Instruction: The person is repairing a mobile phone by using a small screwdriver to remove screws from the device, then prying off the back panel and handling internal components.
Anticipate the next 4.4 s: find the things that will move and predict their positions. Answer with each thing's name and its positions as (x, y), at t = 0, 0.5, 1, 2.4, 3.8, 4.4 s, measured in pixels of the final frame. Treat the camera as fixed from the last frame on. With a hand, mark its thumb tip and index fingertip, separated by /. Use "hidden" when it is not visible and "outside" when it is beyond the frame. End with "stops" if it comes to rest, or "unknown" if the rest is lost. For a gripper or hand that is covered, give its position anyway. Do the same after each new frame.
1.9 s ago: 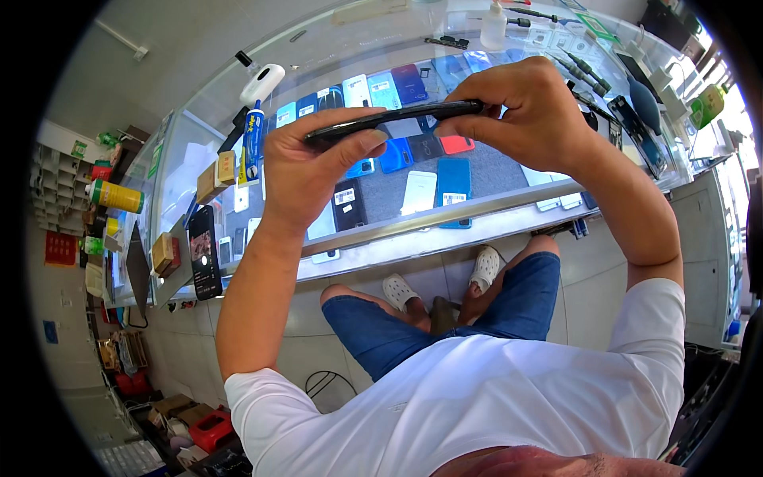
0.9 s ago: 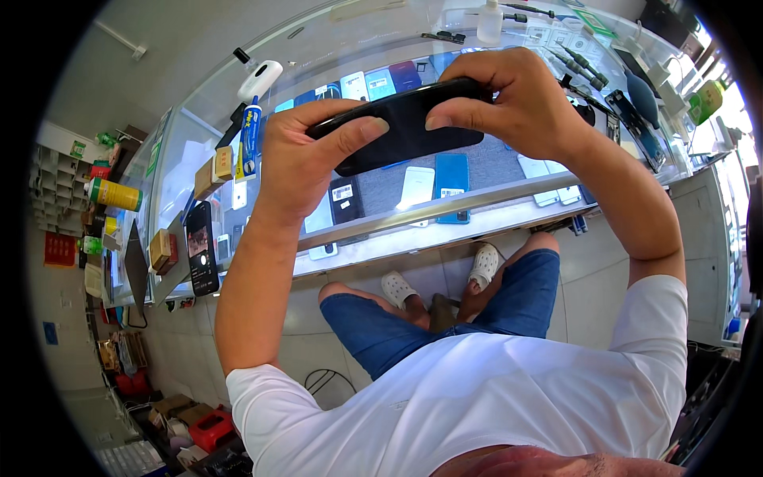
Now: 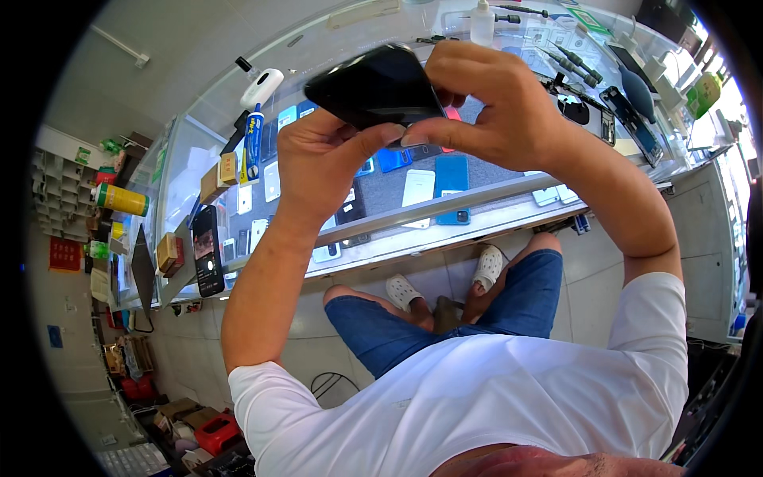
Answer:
black smartphone: (376, 89) (388, 113) (387, 101) (403, 89) (385, 120) (372, 131)
left hand: (394, 135)/(388, 106) (344, 122)/(337, 87) (336, 121)/(329, 101) (403, 136)/(399, 111) (334, 100)/(334, 63) (337, 124)/(349, 89)
right hand: (416, 127)/(425, 101) (425, 129)/(437, 105) (431, 102)/(451, 87) (405, 93)/(407, 105) (439, 148)/(467, 136) (424, 164)/(455, 149)

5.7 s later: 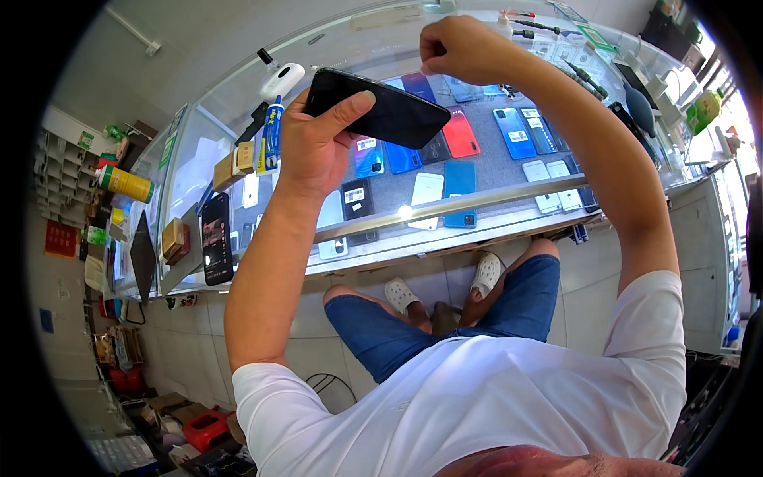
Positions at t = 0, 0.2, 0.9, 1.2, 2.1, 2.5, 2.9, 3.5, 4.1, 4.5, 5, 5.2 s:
black smartphone: (378, 109) (374, 108) (371, 105) (372, 108) (350, 106) (343, 101) (346, 105) (343, 103) (357, 89) (362, 84) (347, 90) (331, 72)
small SIM card tray: (422, 68) (390, 61) (386, 75) (382, 81) hidden hidden hidden hidden hidden hidden hidden hidden
left hand: (361, 102)/(356, 89) (355, 98)/(351, 86) (354, 94)/(347, 82) (355, 95)/(348, 83) (331, 90)/(323, 75) (316, 98)/(310, 78) (319, 118)/(320, 88) (319, 98)/(319, 80) (309, 69)/(332, 69) (326, 74)/(337, 84) (332, 83)/(338, 89) (327, 77)/(334, 78)
right hand: (422, 69)/(428, 62) (397, 55)/(404, 55) (392, 68)/(400, 64) (392, 70)/(401, 70) (390, 95)/(374, 75) (399, 96)/(391, 81) (403, 105)/(401, 91) (392, 97)/(372, 81) (403, 59)/(410, 76) (409, 70)/(432, 90) (403, 59)/(419, 84) (390, 63)/(407, 81)

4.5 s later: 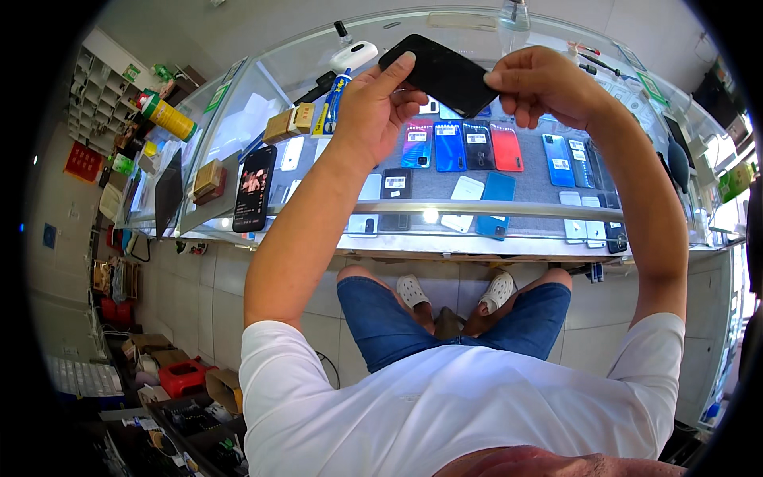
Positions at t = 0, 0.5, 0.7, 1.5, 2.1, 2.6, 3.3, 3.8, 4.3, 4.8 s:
black smartphone: (439, 75) (422, 77) (411, 57) (455, 63) (436, 74) (451, 81) (437, 76) (436, 74) (437, 79) (436, 81)
gray precision screwdriver: (585, 68) (585, 68) (585, 68) (585, 68) (585, 68) (585, 68) (583, 58) (603, 65) (624, 74) (619, 78)
left hand: (407, 57)/(413, 70) (410, 67)/(413, 74) (406, 61)/(412, 64) (463, 92)/(453, 47) (450, 101)/(435, 59) (456, 106)/(444, 63) (456, 103)/(434, 62) (456, 104)/(435, 64) (456, 108)/(437, 67) (454, 110)/(437, 72)
right hand: (486, 74)/(501, 98) (483, 62)/(490, 90) (469, 62)/(478, 84) (478, 46)/(477, 77) (597, 50)/(593, 39) (614, 61)/(609, 51) (597, 62)/(588, 52) (626, 21)/(629, 39) (622, 56)/(617, 58) (620, 63)/(617, 75)

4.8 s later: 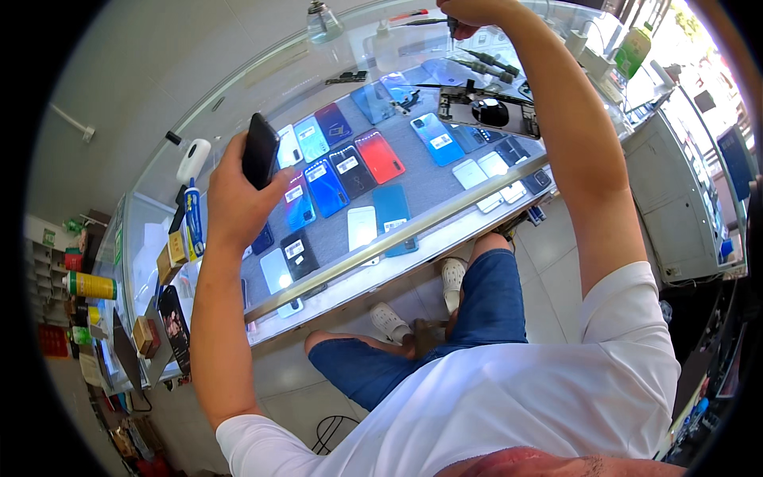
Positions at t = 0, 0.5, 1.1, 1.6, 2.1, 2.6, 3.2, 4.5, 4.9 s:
black smartphone: (260, 151) (261, 153) (279, 142) (286, 150) (287, 152) (285, 153) (280, 149) (293, 165) (294, 165)
gray precision screwdriver: (452, 25) (453, 11) (296, 43) (280, 82) (276, 90) (279, 90) (277, 84) (262, 95) hidden
left hand: (288, 171)/(261, 139) (293, 172)/(262, 135) (322, 172)/(268, 132) (328, 181)/(273, 134) (327, 185)/(273, 136) (328, 184)/(272, 136) (323, 174)/(265, 113) (331, 189)/(298, 119) (330, 188)/(299, 120)
right hand: (452, 7)/(455, 21) outside/(453, 1) (363, 8)/outside (358, 38)/(331, 29) (352, 46)/(328, 38) (350, 49)/(331, 40) (354, 37)/(334, 7) (351, 31)/(332, 2) unknown

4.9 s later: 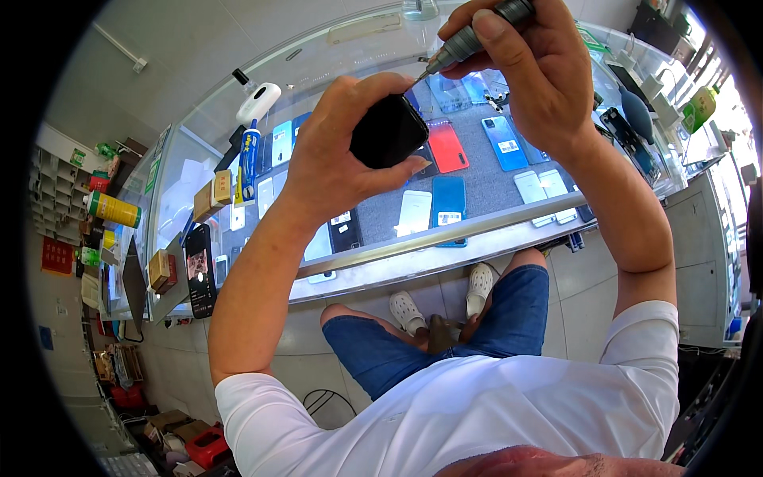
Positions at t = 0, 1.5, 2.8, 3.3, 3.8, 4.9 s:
black smartphone: (389, 130) (383, 128) (392, 135) (391, 135) (391, 137) (377, 109)
gray precision screwdriver: hidden (458, 44) (471, 55) (472, 57) (469, 55) (428, 22)
left hand: (416, 163)/(410, 86) (411, 160)/(401, 83) (411, 168)/(414, 96) (409, 168)/(412, 96) (414, 167)/(414, 95) (400, 134)/(383, 66)

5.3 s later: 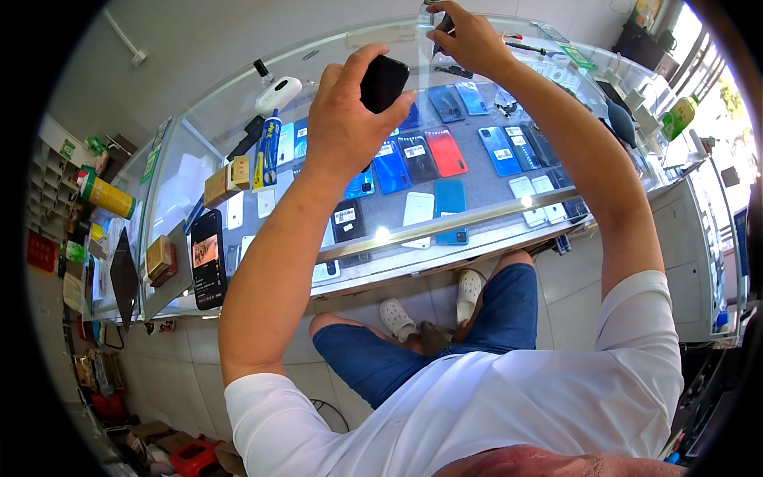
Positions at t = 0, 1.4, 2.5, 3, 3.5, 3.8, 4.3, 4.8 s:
black smartphone: (384, 83) (413, 106) (413, 106) (406, 105) (420, 119) stops
gray precision screwdriver: (444, 29) (467, 59) (464, 60) (477, 51) (492, 55) stops
left hand: (410, 100)/(385, 51) (447, 139)/(434, 80) (449, 141)/(432, 80) (445, 133)/(426, 72) (450, 148)/(441, 84) stops
right hand: (428, 32)/(428, 9) (487, 36)/(459, 26) (480, 37)/(455, 27) (496, 26)/(481, 17) (514, 32)/outside (515, 34)/outside unknown

